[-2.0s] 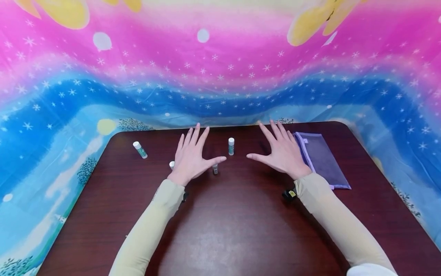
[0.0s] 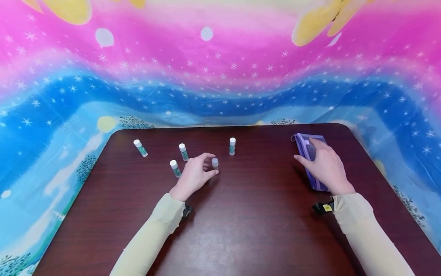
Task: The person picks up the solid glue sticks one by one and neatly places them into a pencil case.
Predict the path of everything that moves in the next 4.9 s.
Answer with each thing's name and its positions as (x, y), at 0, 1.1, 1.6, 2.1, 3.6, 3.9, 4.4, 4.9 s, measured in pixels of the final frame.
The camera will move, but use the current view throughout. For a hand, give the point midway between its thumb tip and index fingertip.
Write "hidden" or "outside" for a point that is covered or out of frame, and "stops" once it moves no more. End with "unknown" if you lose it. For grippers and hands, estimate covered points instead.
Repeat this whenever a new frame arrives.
purple mesh pencil case: (314, 159) (315, 159) (316, 159) (313, 159) (287, 160) (283, 158) (277, 158) (273, 159)
glue stick with translucent gray cap: (215, 166) (216, 166) (216, 166) (216, 165) (222, 165) (224, 163) (231, 163) (236, 162)
left hand: (219, 165) (220, 167) (219, 167) (219, 165) (225, 164) (228, 163) (234, 161) (238, 161)
right hand: (305, 147) (313, 161) (317, 164) (315, 163) (290, 160) (286, 158) (280, 158) (277, 158)

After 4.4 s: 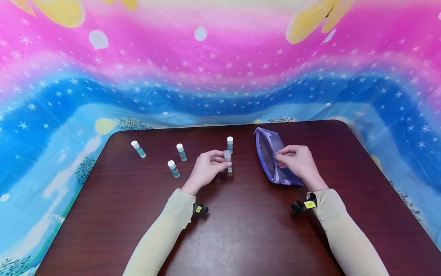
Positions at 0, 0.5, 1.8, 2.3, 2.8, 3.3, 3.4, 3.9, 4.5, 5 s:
glue stick with translucent gray cap: (228, 162) (233, 161) (248, 157) (252, 158) (253, 157) (254, 156) (254, 155) (253, 152) hidden hidden
left hand: (231, 160) (235, 159) (251, 155) (254, 155) (256, 155) (257, 153) stops

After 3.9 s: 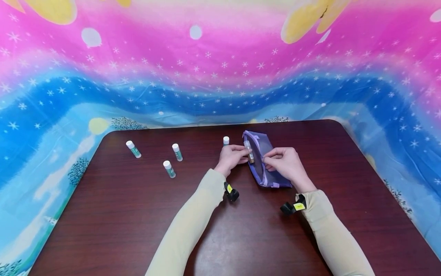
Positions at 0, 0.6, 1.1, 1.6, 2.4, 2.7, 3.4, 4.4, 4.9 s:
left hand: (251, 149) (250, 149) (252, 150) (249, 148) (236, 146) (230, 146) (224, 144) (222, 142) (226, 142)

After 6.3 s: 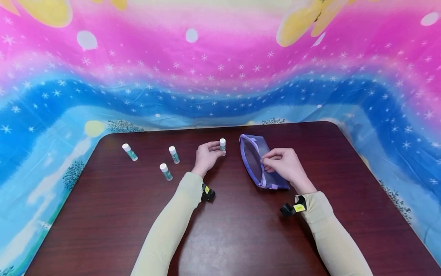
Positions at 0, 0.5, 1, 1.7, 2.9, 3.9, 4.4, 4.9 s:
green glue stick with white cap: (223, 146) (223, 147) (222, 146) (223, 144) (228, 146) (234, 151) (237, 152) (240, 153)
left hand: (225, 146) (226, 148) (225, 147) (226, 145) (230, 146) (237, 152) (240, 154) (243, 154)

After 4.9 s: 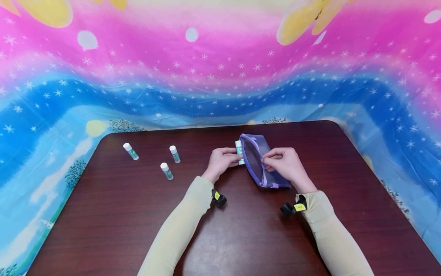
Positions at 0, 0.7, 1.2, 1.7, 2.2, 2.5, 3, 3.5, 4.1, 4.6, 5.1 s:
left hand: (243, 153) (244, 154) (244, 154) (245, 154) (246, 155) (246, 155) (246, 155) (244, 153) (240, 150) (235, 148) (226, 147)

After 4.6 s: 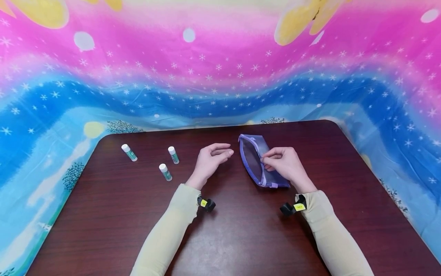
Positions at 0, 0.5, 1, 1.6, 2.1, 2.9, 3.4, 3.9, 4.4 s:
left hand: (234, 149) (224, 147) (217, 146) (203, 143) (190, 142) (167, 142) (164, 152) (164, 158) (168, 165)

